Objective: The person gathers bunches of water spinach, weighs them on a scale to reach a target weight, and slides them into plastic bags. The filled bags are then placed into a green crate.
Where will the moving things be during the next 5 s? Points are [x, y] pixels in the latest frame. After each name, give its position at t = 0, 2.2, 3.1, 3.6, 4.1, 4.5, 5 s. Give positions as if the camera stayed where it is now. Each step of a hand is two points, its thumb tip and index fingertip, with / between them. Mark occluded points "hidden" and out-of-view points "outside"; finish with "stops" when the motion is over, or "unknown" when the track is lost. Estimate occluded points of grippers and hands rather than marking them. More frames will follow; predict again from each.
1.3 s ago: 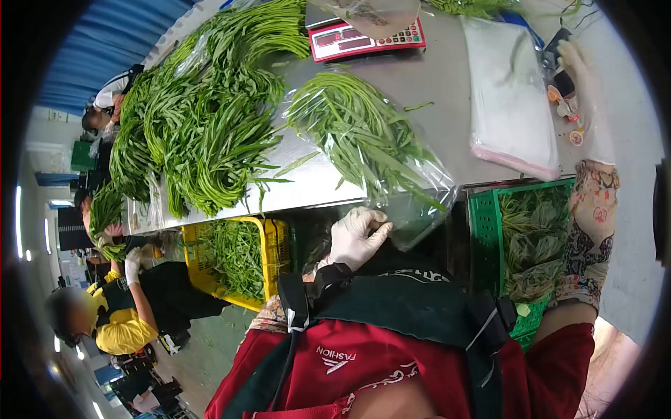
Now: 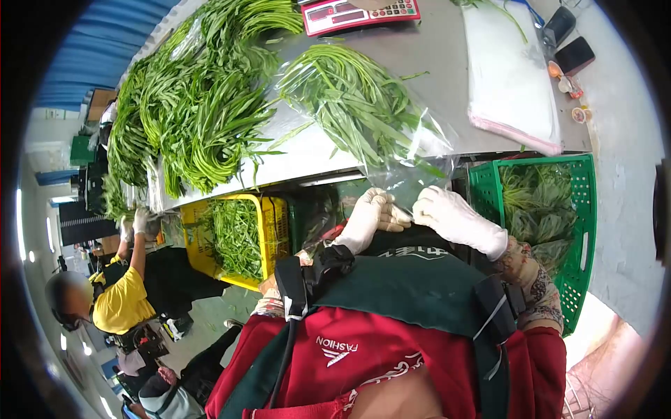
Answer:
clear plastic bag of water spinach: [362, 113] [357, 76] [376, 93] [564, 153] [544, 300] [545, 277] [547, 252]
left hand: [383, 194]/[392, 199] [295, 104]/[308, 116] [350, 127]/[347, 95] [452, 140]/[448, 121] [529, 284]/[525, 278] [526, 276]/[523, 267] [515, 224]/[521, 222]
right hand: [420, 222]/[422, 220] [439, 103]/[436, 109] [403, 123]/[409, 134] [583, 157]/[578, 136] [550, 332]/[554, 325] [541, 279]/[541, 291] [545, 258]/[555, 255]

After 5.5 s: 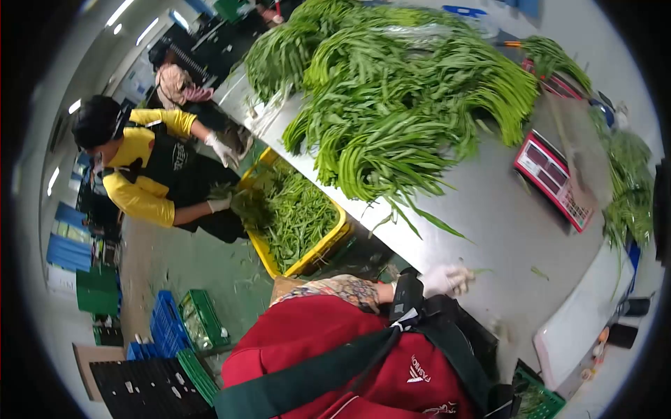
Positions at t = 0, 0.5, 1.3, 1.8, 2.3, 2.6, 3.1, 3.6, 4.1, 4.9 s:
bunch of water spinach: [386, 168] [371, 158] [371, 156] [368, 152] [381, 140] [553, 39] [492, 121] [513, 147] [512, 161] [495, 174]
left hand: [462, 275]/[468, 275] [335, 187]/[333, 184] [359, 196]/[344, 181] [354, 188]/[349, 176] [362, 186]/[362, 171] [400, 222]/[406, 208] [419, 188]/[425, 173] [435, 206]/[433, 200] [429, 185]/[441, 172] [450, 201]/[447, 188]
right hand: [501, 329]/[495, 324] [357, 179]/[359, 178] [341, 173]/[343, 169] [351, 168]/[351, 162] [371, 149]/[372, 142] [568, 80]/[545, 66] [502, 136]/[492, 134] [526, 150]/[514, 141] [522, 178]/[509, 163] [509, 189]/[495, 176]

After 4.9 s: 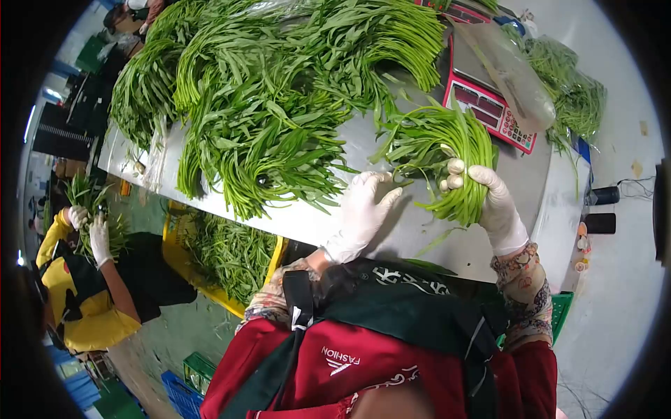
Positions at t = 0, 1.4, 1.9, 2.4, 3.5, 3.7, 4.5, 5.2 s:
bunch of water spinach: [449, 152] [422, 165] [414, 166] [392, 169] [422, 162] [618, 140] [511, 60] [508, 62]
left hand: [397, 189]/[388, 176] [395, 198]/[397, 177] [340, 192]/[356, 150] [386, 222]/[415, 163] [455, 248]/[475, 222] [433, 230]/[445, 208] [383, 259]/[390, 240] [225, 210]/[220, 207]
right hand: [474, 169]/[449, 155] [414, 196]/[408, 175] [450, 164]/[427, 147] [439, 166]/[408, 151] [469, 178]/[447, 164] [652, 159]/[645, 134] [538, 109]/[529, 99] [335, 212]/[324, 201]

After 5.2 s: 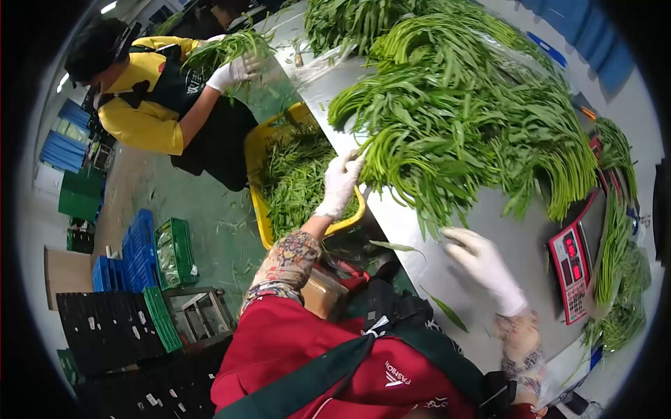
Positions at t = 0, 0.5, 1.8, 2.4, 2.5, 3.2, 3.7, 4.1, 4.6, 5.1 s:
bunch of water spinach: [414, 170] [408, 161] [417, 162] [413, 165] [422, 164] [501, 235] [496, 241] [498, 247] [512, 244] [504, 246]
left hand: [359, 161]/[355, 155] [370, 147]/[361, 137] [374, 144]/[384, 149] [385, 147]/[392, 148] [394, 157]/[399, 153] [483, 272]/[484, 232] [489, 254]/[485, 244] [492, 253]/[492, 249] [491, 285]/[499, 270] [493, 275]/[497, 269]
right hand: [455, 248]/[451, 233] [379, 166]/[401, 164] [385, 148]/[386, 154] [392, 150]/[386, 153] [402, 158]/[392, 160] [493, 267]/[488, 253] [493, 271]/[491, 261] [505, 281]/[504, 266] [490, 286]/[500, 271] [497, 284]/[504, 270]

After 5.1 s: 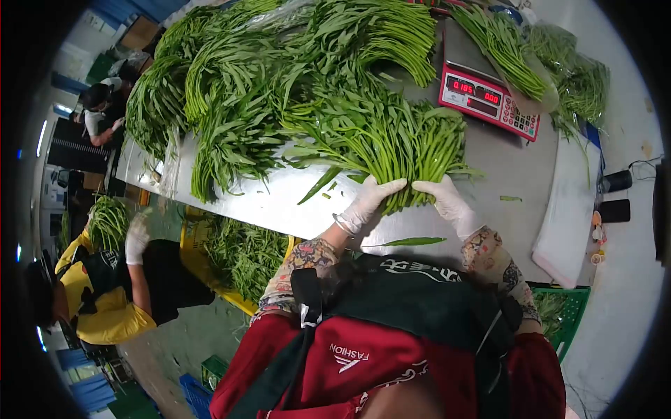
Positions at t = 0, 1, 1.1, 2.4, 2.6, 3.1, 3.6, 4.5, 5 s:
bunch of water spinach: [398, 149] [405, 150] [406, 149] [450, 162] [471, 159] [468, 145] [501, 189] [535, 187] [545, 196]
bunch of water spinach: hidden hidden hidden [382, 151] [346, 124] [249, 79] [279, 89] [362, 136] [362, 136]
left hand: [403, 182]/[405, 173] [400, 171]/[404, 163] [413, 176]/[410, 164] [409, 177]/[411, 164] [372, 159]/[375, 147] [262, 93]/[271, 86] [269, 108]/[291, 91] [467, 212]/[452, 154] [536, 196]/[522, 149]
right hand: [415, 184]/[412, 168] [423, 172]/[423, 158] [416, 175]/[419, 158] [435, 189]/[435, 174] [444, 204]/[443, 190] [422, 182]/[422, 178] [494, 210]/[483, 211] [556, 186]/[543, 169] [556, 188]/[540, 176]

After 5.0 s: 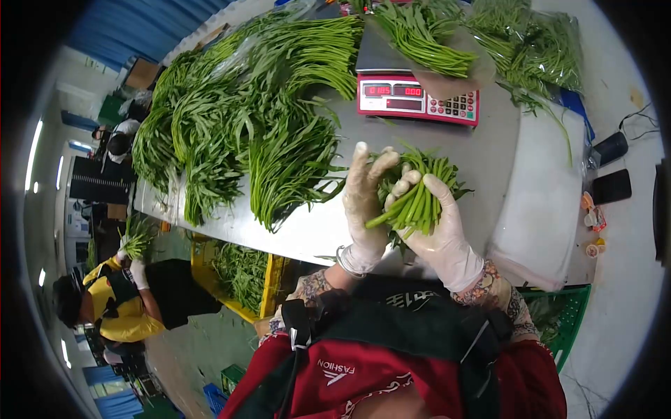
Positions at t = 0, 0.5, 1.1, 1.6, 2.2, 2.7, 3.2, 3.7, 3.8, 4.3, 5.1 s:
bunch of water spinach: [419, 191] [399, 191] [406, 169] [397, 210] [390, 213] [370, 168] [489, 103] [426, 24] [425, 25] [424, 30] [435, 31]
left hand: [346, 198]/[359, 147] [397, 219]/[387, 148] [425, 242]/[452, 225] [391, 212]/[428, 177] [400, 228]/[434, 169] [383, 170]/[400, 110] [387, 172]/[387, 116] [382, 179]/[382, 155] [380, 184]/[381, 163] [363, 136]/[366, 129] [401, 34]/[400, 48]
right hand: [433, 177]/[412, 168] [402, 187]/[386, 174] [440, 190]/[409, 171] [387, 251]/[381, 243] [408, 273]/[389, 267] [442, 193]/[449, 148] [562, 112]/[553, 111] [457, 56]/[441, 39] [457, 56]/[440, 36] [468, 20]/[467, 20] [465, 48]/[469, 52]

